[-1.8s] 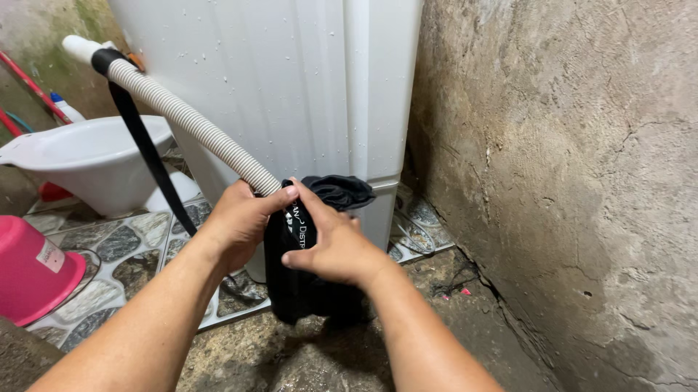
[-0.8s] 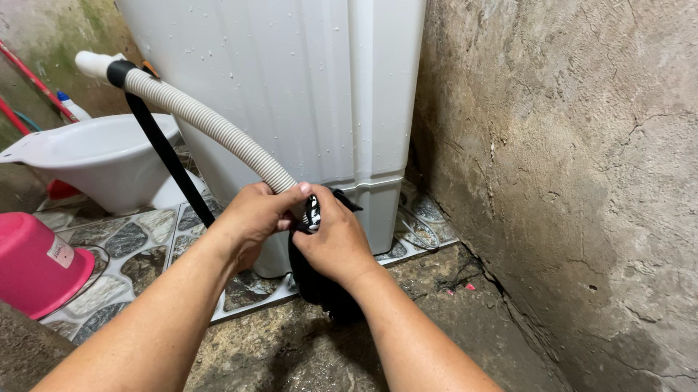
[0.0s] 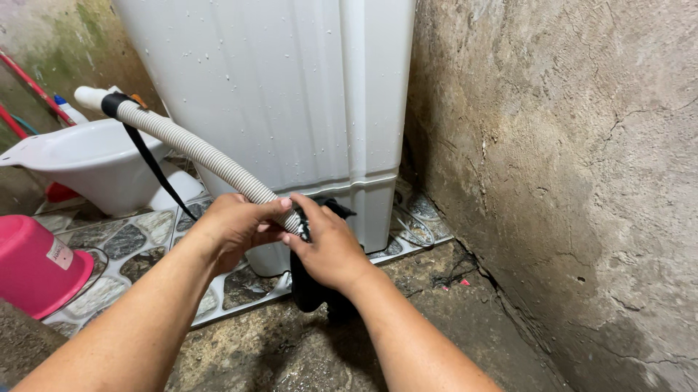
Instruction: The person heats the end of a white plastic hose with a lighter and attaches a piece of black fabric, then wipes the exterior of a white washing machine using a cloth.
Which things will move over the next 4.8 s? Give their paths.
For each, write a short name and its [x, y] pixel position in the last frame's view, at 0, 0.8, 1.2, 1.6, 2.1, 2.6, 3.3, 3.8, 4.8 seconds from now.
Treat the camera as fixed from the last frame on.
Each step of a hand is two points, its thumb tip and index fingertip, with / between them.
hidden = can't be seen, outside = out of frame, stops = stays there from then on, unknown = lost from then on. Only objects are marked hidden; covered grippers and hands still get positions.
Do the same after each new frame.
white corrugated drain hose: [242, 181] [269, 229] [264, 254] [291, 232] [303, 216] [313, 231] [262, 261] [284, 269] [264, 271]
black cloth with white lettering: [318, 267] [326, 291] [324, 282] [348, 262] [335, 271] [328, 277] [328, 301] [351, 304] [327, 291]
left hand: [289, 201]/[287, 210] [267, 233]/[266, 222] [287, 262]/[293, 247] [283, 243]/[285, 235] [307, 228]/[296, 214] [318, 247]/[317, 231] [295, 274]/[311, 260] [269, 277]/[279, 275] [311, 271]/[308, 259]
right hand: [286, 239]/[296, 193] [303, 269]/[307, 230] [333, 239]/[326, 239] [379, 244]/[370, 225] [353, 261]/[336, 256] [360, 253]/[329, 244] [331, 261]/[313, 264] [381, 273]/[361, 268] [322, 281]/[325, 238]

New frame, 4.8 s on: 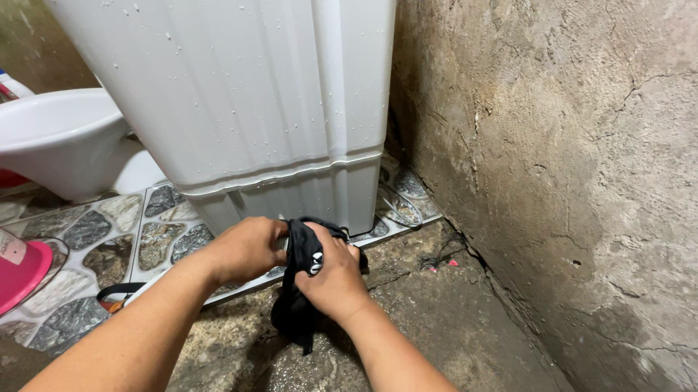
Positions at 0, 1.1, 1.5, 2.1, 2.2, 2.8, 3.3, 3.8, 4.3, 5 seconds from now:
white corrugated drain hose: [234, 261] [233, 279] [208, 284] [197, 307] [193, 299] [181, 308] [183, 303] [193, 325] [198, 307] [214, 309]
black cloth with white lettering: [305, 281] [333, 294] [311, 304] [343, 288] [323, 289] [314, 287] [312, 290] [317, 301] [307, 308] [324, 309]
left hand: [287, 259]/[285, 245] [257, 284]/[268, 277] [282, 298]/[276, 290] [275, 295]/[277, 291] [286, 295]/[279, 286] [282, 286]/[285, 277] [289, 275]/[286, 258] [288, 284]/[296, 273] [304, 270]/[298, 270] [322, 266]/[315, 262]
right hand: [300, 270]/[301, 222] [361, 247]/[363, 253] [302, 297]/[303, 268] [372, 253]/[375, 248] [334, 266]/[336, 261] [325, 255]/[334, 251] [348, 253]/[328, 245] [338, 267]/[317, 264] [304, 261]/[308, 264] [323, 260]/[331, 257]

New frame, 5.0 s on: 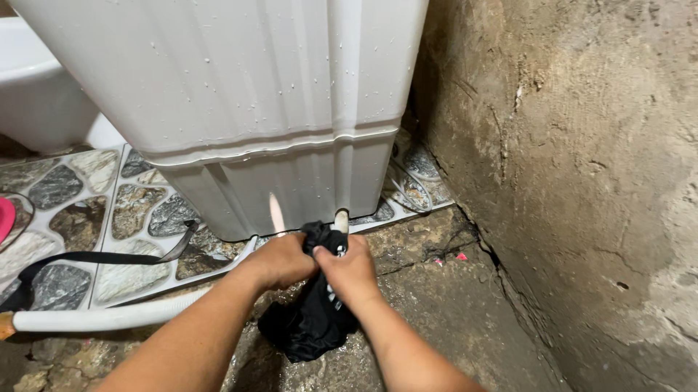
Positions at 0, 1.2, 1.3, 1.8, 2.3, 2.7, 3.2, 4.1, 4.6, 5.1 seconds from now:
white corrugated drain hose: [188, 304] [182, 308] [189, 307] [199, 314] [196, 318] [198, 319] [188, 336] stops
black cloth with white lettering: [316, 305] [349, 284] [338, 284] [335, 292] [338, 292] [338, 293] [340, 291] [344, 283] stops
left hand: [317, 260]/[309, 253] [323, 267]/[318, 260] [327, 266]/[329, 257] [330, 278]/[328, 270] [329, 277]/[331, 261] [328, 281]/[330, 267] [329, 280]/[330, 266] [331, 278]/[328, 267] [338, 278]/[334, 255] [335, 274]/[334, 261]
right hand: [319, 251]/[328, 246] [382, 220]/[390, 215] [346, 222]/[352, 215] [339, 244]/[352, 228] [346, 231]/[361, 234] [340, 238]/[353, 212] [333, 233]/[343, 210] [358, 232]/[363, 218] [338, 217]/[360, 215] [353, 221]/[346, 230]

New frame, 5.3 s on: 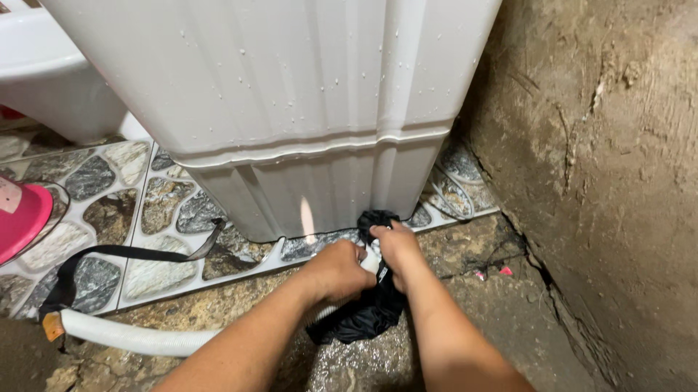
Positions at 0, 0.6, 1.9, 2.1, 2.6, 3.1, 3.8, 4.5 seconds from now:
white corrugated drain hose: [207, 341] [207, 330] [217, 335] [220, 334] [209, 337] [234, 276] [218, 278] [276, 250]
black cloth with white lettering: [369, 294] [358, 300] [367, 281] [366, 288] [351, 303] [322, 293] [268, 311] [321, 282]
left hand: [367, 282]/[364, 275] [365, 261]/[367, 259] [363, 279]/[357, 263] [352, 290]/[352, 274] [353, 294]/[341, 253] [290, 285]/[297, 260] [255, 281]/[283, 230] [277, 272]/[305, 225]
right hand: [374, 226]/[367, 228] [393, 251]/[367, 251] [371, 209]/[376, 229] [365, 229]/[373, 219] [370, 256]/[344, 262] [356, 244]/[320, 235] [302, 227]/[276, 232] [382, 205]/[349, 197]

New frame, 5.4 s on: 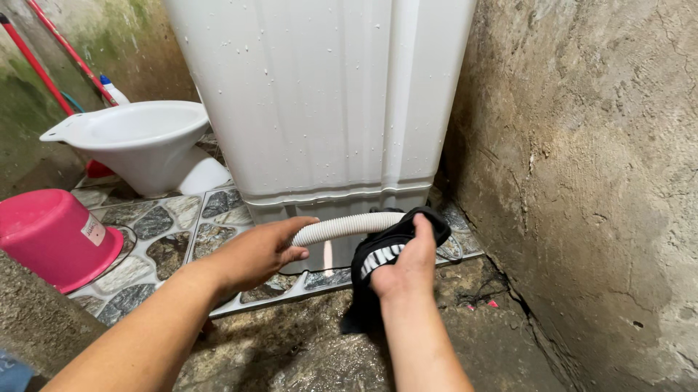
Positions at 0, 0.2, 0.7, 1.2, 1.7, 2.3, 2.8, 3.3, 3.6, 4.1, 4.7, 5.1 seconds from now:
white corrugated drain hose: [327, 230] [325, 226] [334, 223] [329, 207] [360, 204] [342, 200] [402, 206] [451, 269] [445, 206] [469, 302] [457, 308] [453, 309]
black cloth with white lettering: [382, 259] [360, 246] [343, 270] [334, 257] [320, 233] [351, 244] [358, 226] [324, 236] [317, 261] [314, 231] [327, 231] [333, 232]
left hand: [314, 253]/[322, 219] [311, 245]/[325, 209] [311, 243]/[324, 204] [292, 229]/[317, 193] [272, 224]/[281, 208] [294, 239]/[297, 201] [322, 228]/[319, 201] [310, 222]/[306, 207] [302, 210]/[305, 202] [275, 165]/[292, 179] [299, 178]/[308, 177] [312, 179]/[314, 157]
right hand: [419, 215]/[393, 210] [362, 211]/[349, 207] [397, 202]/[382, 197] [368, 188]/[356, 187] [305, 205]/[301, 205] [378, 198]/[361, 211] [390, 147]/[367, 152] [294, 207]/[315, 177] [320, 243]/[293, 195] [308, 195]/[303, 170] [307, 158]/[311, 158] [319, 147]/[326, 152]

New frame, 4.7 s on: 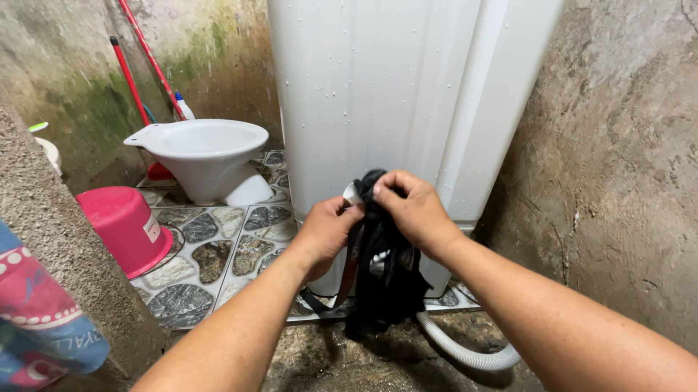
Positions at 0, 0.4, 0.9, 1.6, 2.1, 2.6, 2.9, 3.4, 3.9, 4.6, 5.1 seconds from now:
white corrugated drain hose: [502, 357] [500, 357] [499, 359] [494, 350] [469, 268] [481, 377] [475, 382] [491, 342] [464, 266] [483, 298] [490, 258]
black cloth with white lettering: [382, 261] [386, 263] [387, 273] [378, 264] [398, 258] [388, 281] [386, 279] [386, 298] [378, 281] [376, 285] [386, 287]
left hand: [362, 209]/[369, 209] [376, 212]/[379, 192] [356, 208]/[365, 209] [371, 211]/[375, 201] [370, 211]/[374, 198] [378, 226]/[339, 191] [374, 208]/[381, 207] [304, 178]/[319, 188] [334, 197]/[344, 197] [347, 207]/[350, 200] [313, 185]/[324, 186]
right hand: [375, 192]/[376, 192] [386, 184]/[389, 189] [365, 213]/[362, 202] [381, 196]/[373, 191] [420, 159]/[410, 164] [369, 180]/[359, 200] [388, 181]/[380, 177] [376, 232]/[372, 210] [361, 181]/[363, 180] [369, 241]/[364, 233] [392, 233]/[380, 205]

